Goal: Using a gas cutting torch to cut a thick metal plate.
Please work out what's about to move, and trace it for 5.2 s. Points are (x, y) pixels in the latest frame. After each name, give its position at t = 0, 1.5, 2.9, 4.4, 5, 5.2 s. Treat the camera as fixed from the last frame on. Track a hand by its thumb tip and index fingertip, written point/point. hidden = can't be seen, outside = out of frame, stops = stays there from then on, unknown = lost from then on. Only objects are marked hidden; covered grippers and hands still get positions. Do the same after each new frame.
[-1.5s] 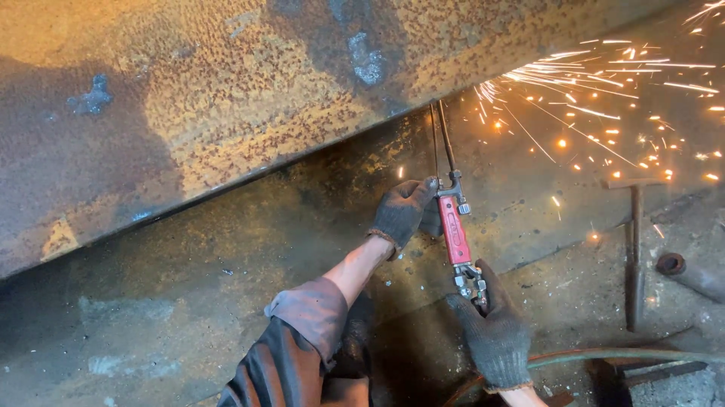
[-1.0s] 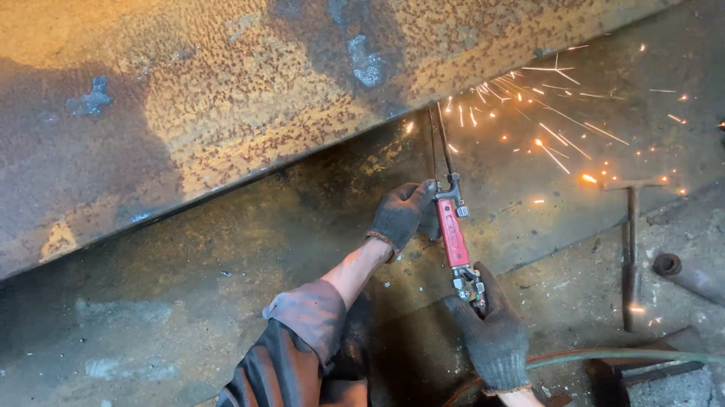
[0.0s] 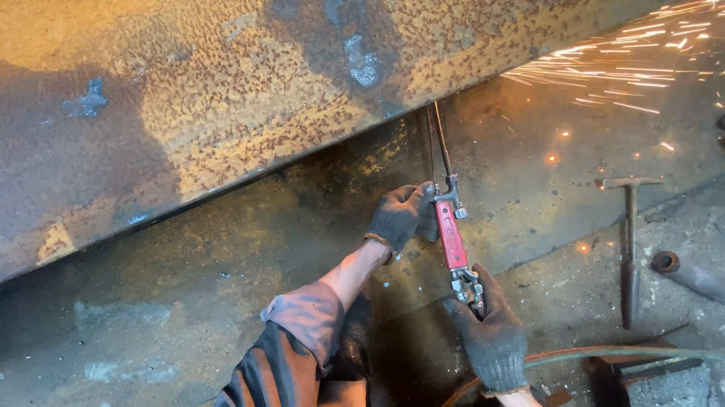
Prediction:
gas cutting torch with red handle: (450, 231) (443, 229) (438, 216) (441, 223) (435, 222) (434, 222)
metal chipping hammer: (630, 242) (630, 242) (630, 242) (629, 253) (511, 175) (491, 124)
left hand: (427, 186)/(434, 197) (414, 190)/(422, 192) (412, 176)/(420, 179) (417, 190)/(419, 192) (418, 191)/(413, 195) (413, 191)/(409, 192)
right hand: (448, 303)/(480, 266) (451, 295)/(481, 263) (447, 285)/(469, 249) (629, 299)/(645, 300) (524, 231)/(528, 234) (485, 133)/(495, 142)

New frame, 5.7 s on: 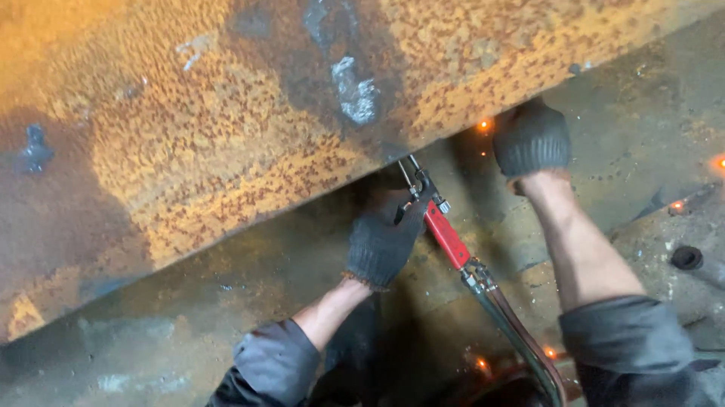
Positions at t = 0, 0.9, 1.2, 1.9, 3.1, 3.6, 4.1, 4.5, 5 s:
gas cutting torch with red handle: (445, 232) (443, 237) (443, 238) (440, 240) (440, 248) (437, 247) (438, 248) (435, 257) (451, 217)
metal chipping hammer: (516, 119) (515, 105) (507, 114) (503, 103) (501, 105) (496, 108) (494, 109) (474, 125) (577, 224)
left hand: (422, 210)/(416, 206) (418, 208)/(411, 204) (419, 211)/(412, 209) (414, 215)/(409, 208) (415, 220)/(412, 215) (411, 220)/(408, 213) (413, 222)/(412, 217) (410, 219)/(408, 214) (426, 186)/(423, 178)
right hand: (505, 123)/(507, 131) (503, 107)/(516, 121) (504, 117)/(516, 125) (503, 111)/(516, 112) (506, 118)/(517, 126) (502, 129)/(513, 131) (502, 124)/(514, 130) (494, 137)/(509, 141) (560, 274)/(585, 250)

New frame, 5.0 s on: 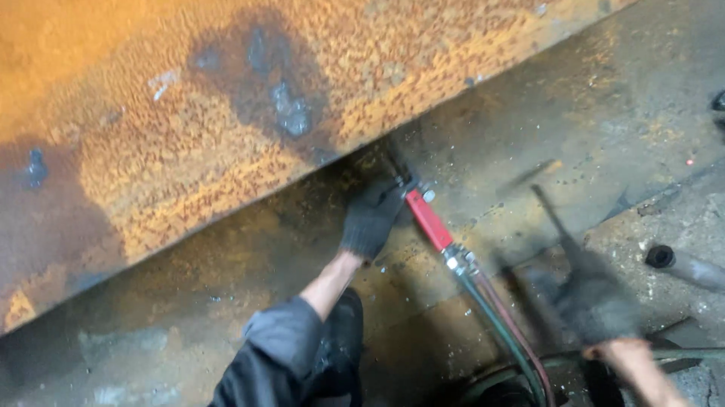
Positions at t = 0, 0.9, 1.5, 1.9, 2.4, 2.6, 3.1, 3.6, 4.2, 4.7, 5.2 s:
gas cutting torch with red handle: (427, 218) (444, 200) (449, 202) (437, 209) (441, 209) (443, 209) (433, 217) stops
metal chipping hammer: (558, 224) (598, 265) stops
left hand: (402, 190)/(401, 184) (419, 165)/(429, 161) (419, 169)/(426, 160) (413, 167)/(419, 164) (416, 165)/(424, 161) (419, 165)/(427, 159) (407, 179)/(415, 174) stops
right hand: (532, 268)/(557, 245) (455, 270)/(489, 236) (452, 271)/(478, 241) (439, 284)/(479, 253) (436, 289)/(475, 257) (436, 288)/(477, 256) (436, 291)/(471, 256) (436, 286)/(470, 253) (433, 286)/(468, 254) stops

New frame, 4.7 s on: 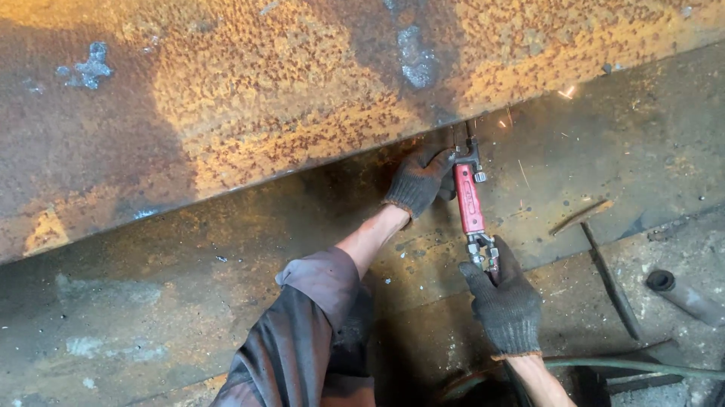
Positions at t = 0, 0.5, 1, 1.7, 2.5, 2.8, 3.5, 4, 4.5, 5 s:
gas cutting torch with red handle: (468, 197) (463, 197) (460, 197) (456, 196) (444, 196) (443, 195) (440, 197) stops
left hand: (449, 153)/(455, 156) (445, 154)/(452, 153) (439, 156)/(448, 155) (437, 155)/(444, 153) (427, 152)/(430, 153) (425, 151)/(430, 151) (423, 154)/(422, 151) (421, 154)/(422, 154) stops
right hand: (462, 266)/(495, 237) (460, 266)/(500, 238) (463, 269)/(497, 237) (456, 266)/(491, 237) (440, 266)/(474, 237) (439, 266)/(473, 236) (436, 268)/(471, 239) stops

